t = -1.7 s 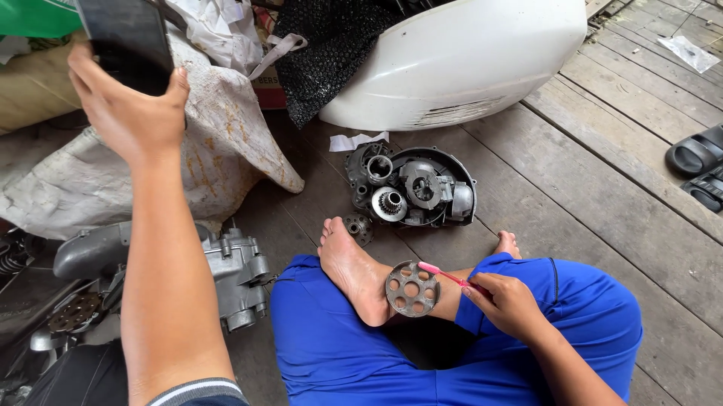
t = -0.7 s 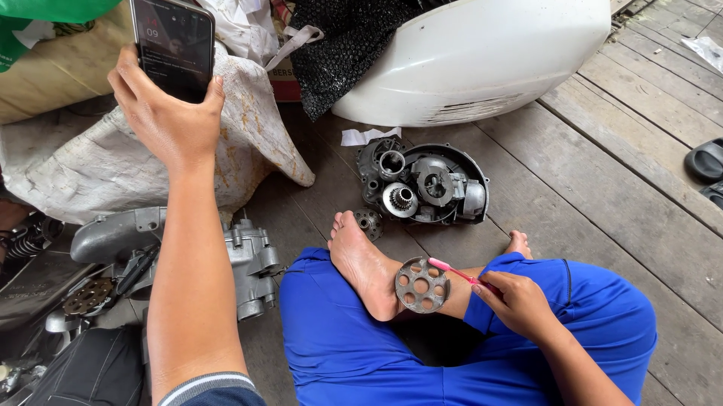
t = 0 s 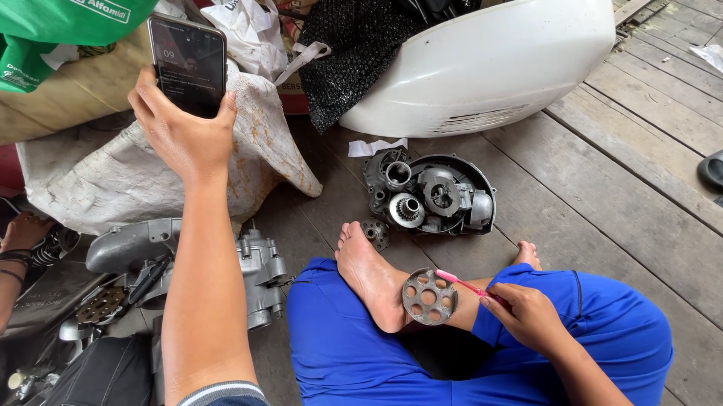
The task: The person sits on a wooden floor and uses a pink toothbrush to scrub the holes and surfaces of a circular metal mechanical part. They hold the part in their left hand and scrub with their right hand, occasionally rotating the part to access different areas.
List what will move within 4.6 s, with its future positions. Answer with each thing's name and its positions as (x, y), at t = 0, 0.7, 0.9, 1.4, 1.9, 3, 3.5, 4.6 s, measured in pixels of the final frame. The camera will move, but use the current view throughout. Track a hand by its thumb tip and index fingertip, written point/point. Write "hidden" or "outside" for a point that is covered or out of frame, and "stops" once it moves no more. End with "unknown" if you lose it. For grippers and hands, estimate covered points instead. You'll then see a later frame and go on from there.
black smartphone: (189, 65) (185, 68) (186, 69) (195, 56) (191, 50) (183, 84) stops
pink toothbrush: (471, 288) (471, 288) (472, 288) (473, 289) (473, 287) (490, 270) (427, 287) (435, 277)
round metal part with holes: (428, 297) (428, 297) (428, 297) (428, 297) (428, 297) (434, 292) (410, 264) (418, 265)
left hand: (229, 96)/(152, 72) (230, 93)/(151, 72) (225, 98)/(148, 73) (226, 70)/(166, 68) (214, 57)/(157, 45) (452, 324)/(454, 272) (381, 236)/(407, 243) (388, 240)/(424, 232)
right hand: (483, 298)/(500, 309) (484, 299)/(498, 309) (484, 299)/(500, 309) (484, 299)/(497, 309) (485, 298)/(493, 305) (498, 284)/(497, 288) (442, 298)/(438, 289) (455, 292)/(456, 288)

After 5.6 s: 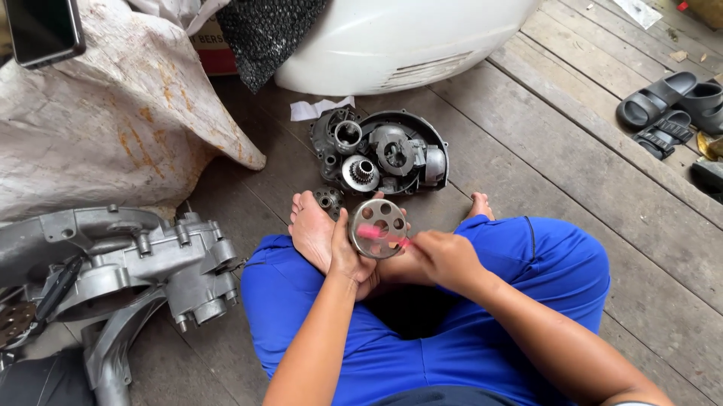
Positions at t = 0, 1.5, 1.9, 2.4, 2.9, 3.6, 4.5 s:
pink toothbrush: (395, 239) (406, 233) (407, 253) (405, 252) (408, 255) (417, 230) (415, 251)
round metal part with holes: (378, 228) (368, 224) (364, 223) (368, 227) stops
left hand: (346, 203)/(382, 195) (338, 205)/(365, 211) (332, 204)/(357, 198) (336, 206)/(360, 208) (335, 211)/(374, 197) (349, 203)/(375, 202) (338, 209)/(374, 204)
right hand: (412, 250)/(416, 247) (424, 247)/(431, 246) (421, 258)/(427, 256) (420, 259)/(426, 255) (427, 260)/(429, 257) (436, 239)/(439, 237) (430, 257)/(437, 254)

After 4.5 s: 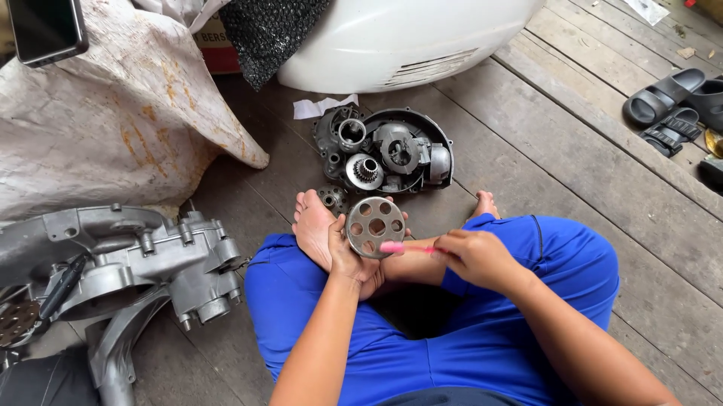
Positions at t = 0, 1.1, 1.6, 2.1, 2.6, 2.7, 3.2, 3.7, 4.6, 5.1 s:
pink toothbrush: (419, 249) (424, 222) (424, 226) (422, 224) (418, 230) (418, 233) (417, 247) (408, 228) stops
left hand: (342, 207)/(377, 202) (338, 210)/(374, 199) (322, 212)/(369, 189) (335, 218)/(370, 195) (334, 218)/(373, 194) (333, 217)/(373, 194) (340, 217)/(378, 197) (352, 211)/(386, 198) (360, 199)/(386, 207) (361, 200)/(383, 207)
right hand: (435, 255)/(442, 252) (440, 234)/(442, 230) (441, 236)/(444, 232) (439, 233)/(442, 233) (436, 237)/(439, 236) (437, 241)/(444, 240) (436, 246)/(440, 243) (424, 240)/(427, 238) stops

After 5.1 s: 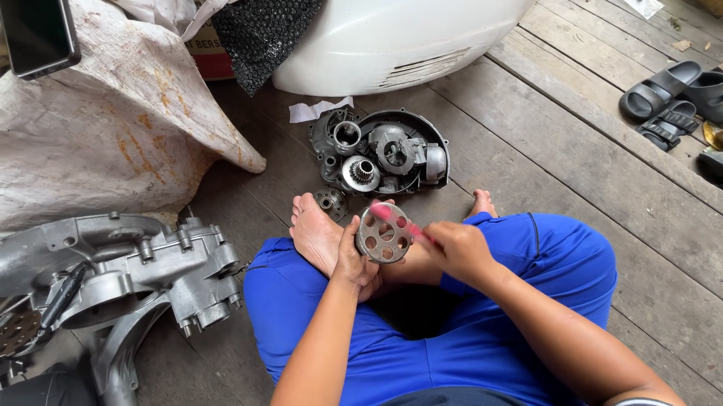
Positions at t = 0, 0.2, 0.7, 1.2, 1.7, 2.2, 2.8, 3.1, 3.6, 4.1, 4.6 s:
pink toothbrush: (407, 226) (402, 231) (415, 226) (400, 246) (413, 242) (408, 224) (395, 239) (405, 221) (408, 242) (392, 239) (398, 224)
round metal part with holes: (384, 232) (383, 232) (366, 222) (369, 224) (362, 222) (367, 224) (372, 225) (371, 226) (360, 218) (374, 226) (377, 228)
left hand: (356, 202)/(379, 207) (355, 202)/(382, 208) (330, 212)/(367, 201) (337, 208)/(364, 204) (324, 211)/(363, 202) (333, 211)/(364, 202) (344, 202)/(367, 202) (343, 207)/(366, 206) (325, 215)/(359, 202) (343, 212)/(366, 207) (345, 207)/(372, 204)
right hand: (420, 238)/(426, 239) (418, 245)/(423, 243) (430, 241)/(438, 244) (416, 257)/(425, 256) (431, 256)/(439, 257) (423, 238)/(430, 241) (411, 250)/(419, 251) (419, 234)/(425, 236) (425, 254)/(432, 255) (408, 251)/(415, 251) (411, 236)/(417, 237)

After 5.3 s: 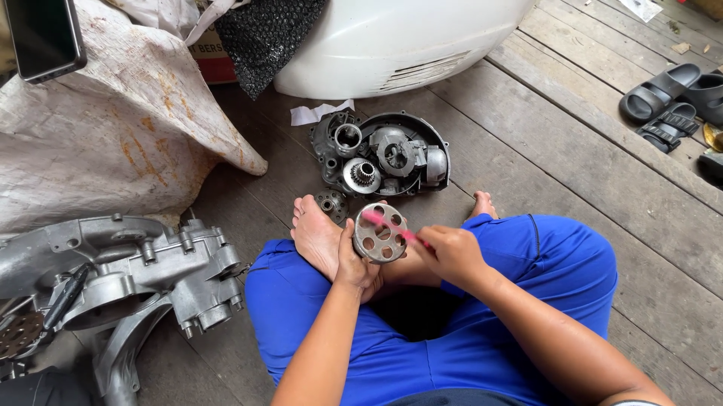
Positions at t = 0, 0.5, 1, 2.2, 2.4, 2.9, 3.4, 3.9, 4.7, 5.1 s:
pink toothbrush: (398, 230) (400, 229) (400, 227) (397, 241) (400, 235) (403, 229) (399, 242) (398, 244) (399, 245) (403, 240)
left hand: (351, 209)/(377, 210) (351, 209)/(375, 207) (355, 207)/(371, 206) (357, 210)/(372, 210) (359, 208)/(374, 210) (360, 208)/(374, 210) (353, 210)/(369, 215) (354, 212)/(369, 217) (371, 232)/(380, 206) (366, 204)/(380, 185)
right hand: (414, 242)/(421, 243) (414, 241)/(421, 242) (412, 242)/(419, 245) (409, 252)/(414, 251) (410, 250)/(416, 250) (414, 245)/(419, 246) (410, 253)/(417, 252) (408, 254)/(414, 256) (410, 257)/(417, 260) (454, 222)/(458, 212)

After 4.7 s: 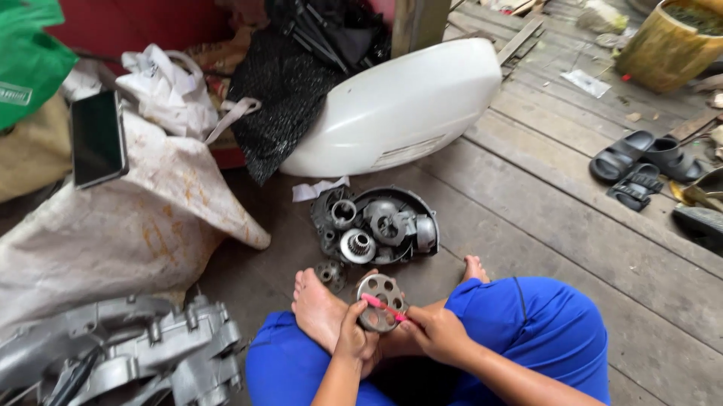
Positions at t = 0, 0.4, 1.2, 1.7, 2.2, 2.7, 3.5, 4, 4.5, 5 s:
pink toothbrush: (393, 312) (396, 307) (403, 297) (413, 292) (410, 296) (409, 319) (391, 313) (392, 313) (394, 314) (409, 295)
round metal part with holes: (380, 302) (376, 308) (364, 289) (365, 294) (366, 295) (366, 296) (375, 298) (377, 299) (379, 302) (353, 288)
left hand: (366, 301)/(374, 275) (360, 274)/(373, 255) (336, 274)/(356, 278) (331, 289)/(367, 265) (328, 285)/(368, 266) (331, 289)/(364, 262) (343, 274)/(375, 269) (350, 276)/(381, 277) (355, 280)/(384, 280) (319, 290)/(344, 268)
right hand: (405, 325)/(412, 327) (447, 285)/(450, 275) (415, 313)/(419, 309) (428, 303)/(435, 304) (430, 305)/(438, 306) (427, 325)/(435, 326) (409, 319)/(417, 320) (409, 318)/(418, 317) (413, 320)/(424, 321) (423, 304)/(432, 306)

